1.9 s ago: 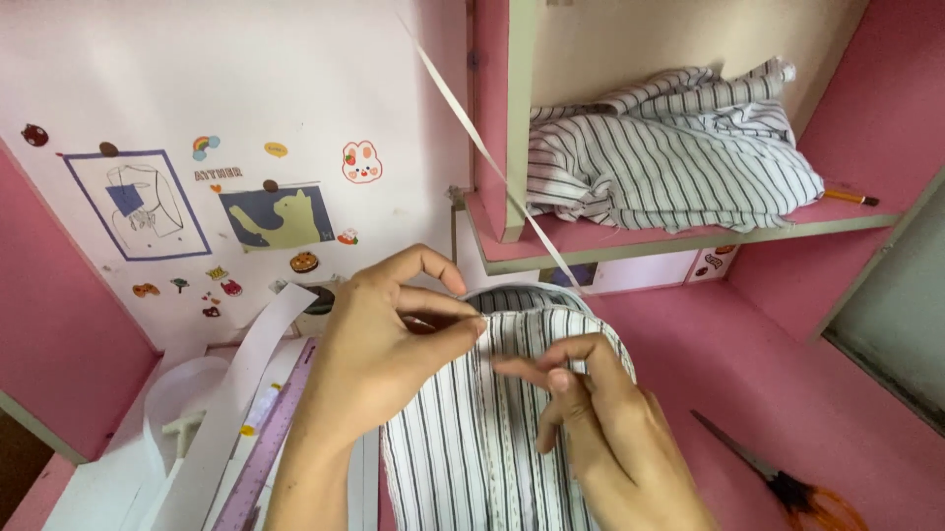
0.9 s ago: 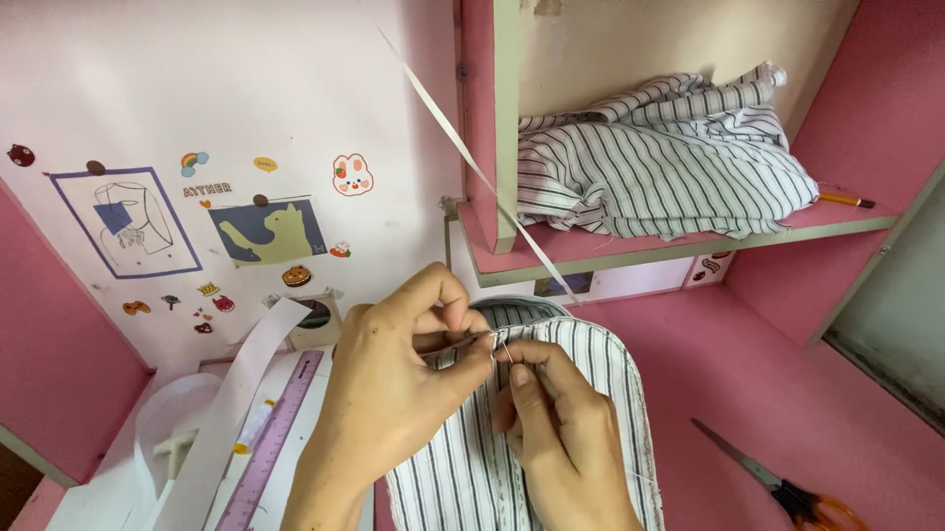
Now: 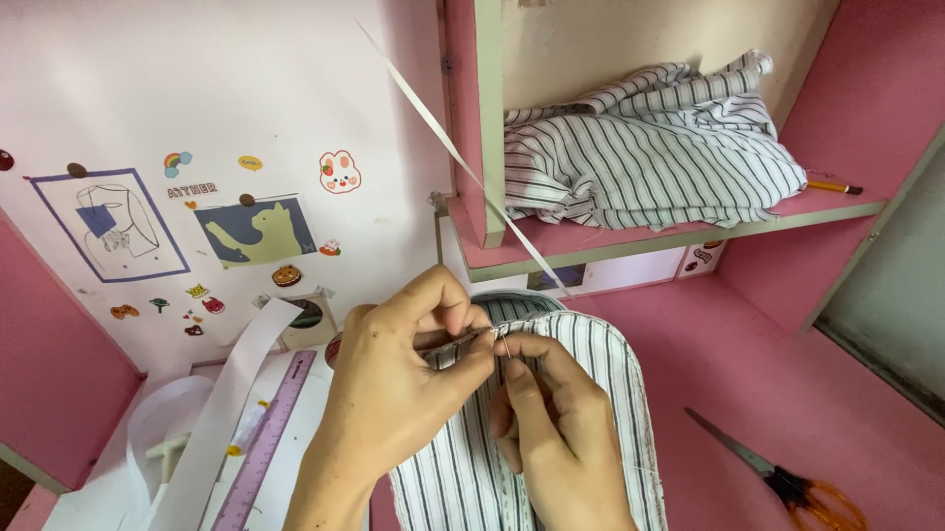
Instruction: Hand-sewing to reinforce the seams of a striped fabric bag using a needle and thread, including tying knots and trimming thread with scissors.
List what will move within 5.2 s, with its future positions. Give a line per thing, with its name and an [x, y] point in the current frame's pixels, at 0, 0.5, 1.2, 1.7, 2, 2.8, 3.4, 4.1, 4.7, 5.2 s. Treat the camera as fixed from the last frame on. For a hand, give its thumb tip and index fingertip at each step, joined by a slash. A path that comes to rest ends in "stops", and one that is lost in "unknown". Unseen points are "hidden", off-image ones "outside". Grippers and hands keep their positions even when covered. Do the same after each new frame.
striped fabric bag: [505, 440] [512, 436] [569, 452] [549, 441] [543, 433] [541, 432] [556, 427] [569, 436] [552, 435] [559, 425]
sewing needle with thread: [506, 348] [508, 345] [522, 342] [532, 340] [539, 343] [533, 332] [542, 330] [552, 341] [546, 333] [571, 342]
left hand: [479, 344]/[446, 337] [482, 346]/[476, 354] [513, 343]/[543, 383] [508, 345]/[486, 332] [508, 350]/[471, 337] [521, 338]/[482, 354] [517, 332]/[499, 366] [533, 337]/[503, 378] [529, 338]/[506, 367] [560, 348]/[559, 336]
right hand: [511, 363]/[485, 361] [517, 355]/[499, 364] [544, 352]/[545, 375] [537, 359]/[522, 364] [544, 361]/[528, 377] [538, 341]/[529, 364] [546, 339]/[532, 355] [560, 359]/[539, 368] [553, 342]/[545, 355] [584, 351]/[568, 371]

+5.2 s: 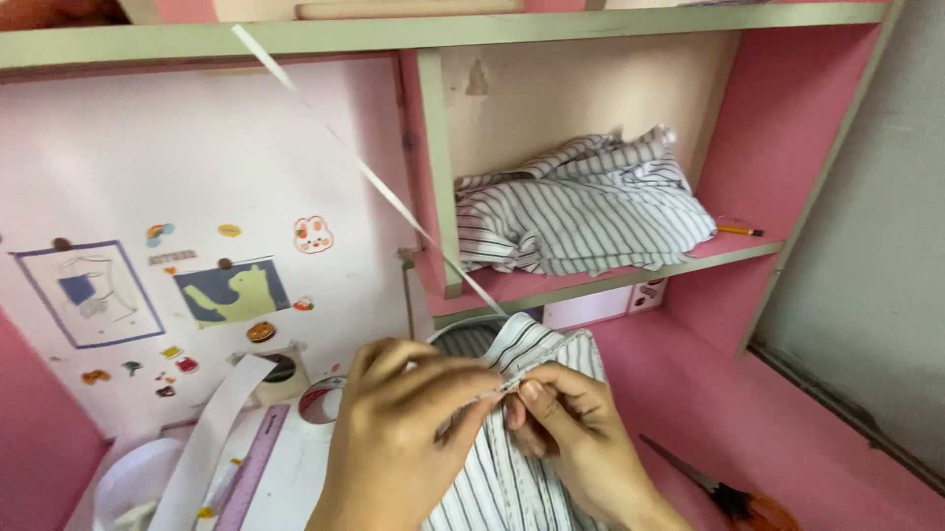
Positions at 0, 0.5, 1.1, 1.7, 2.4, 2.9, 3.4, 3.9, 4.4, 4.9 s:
striped fabric bag: [505, 457] [520, 459] [518, 464] [503, 463] [500, 469] [491, 469] [490, 467] [485, 467] stops
sewing needle with thread: [515, 383] [530, 397] [520, 374] [510, 374] [497, 359] [559, 262] [478, 344] [479, 356] [480, 369] [481, 384]
left hand: [501, 390]/[497, 380] [517, 395]/[519, 393] [489, 384]/[512, 373] [471, 386]/[506, 377] [473, 377]/[489, 381] [450, 379]/[471, 381] [450, 370]/[464, 376] [434, 374]/[441, 371] [430, 374]/[438, 369] [453, 380]/[456, 369]
right hand: [526, 391]/[515, 409] [541, 409]/[526, 405] [524, 387]/[521, 410] [514, 393]/[506, 408] [499, 361]/[501, 373] [555, 287]/[537, 288] [479, 340]/[473, 352] [671, 228]/[660, 238] [685, 308]/[685, 281] [490, 391]/[481, 385]

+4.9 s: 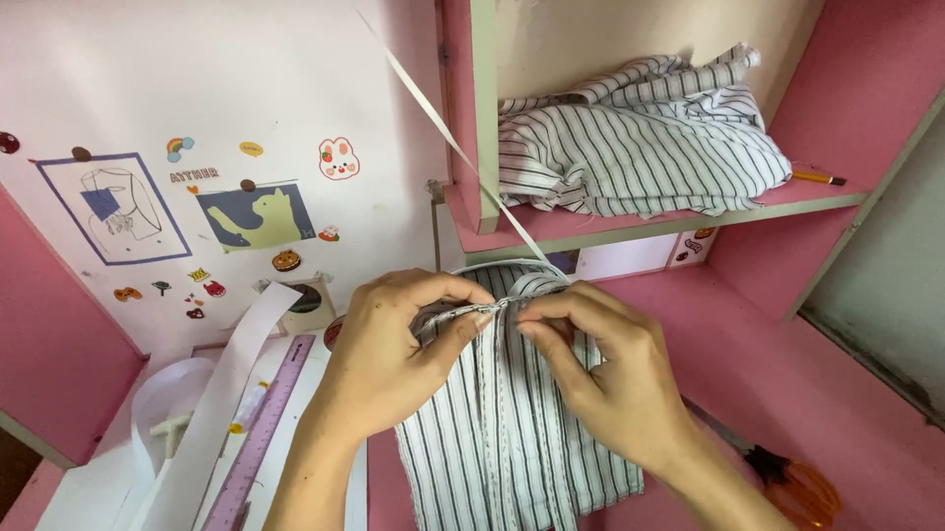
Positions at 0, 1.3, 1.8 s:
sewing needle with thread: [518, 319] [520, 331] [498, 360]
right hand: [527, 327]/[517, 320] [529, 337]/[521, 331] [508, 367]/[501, 357]

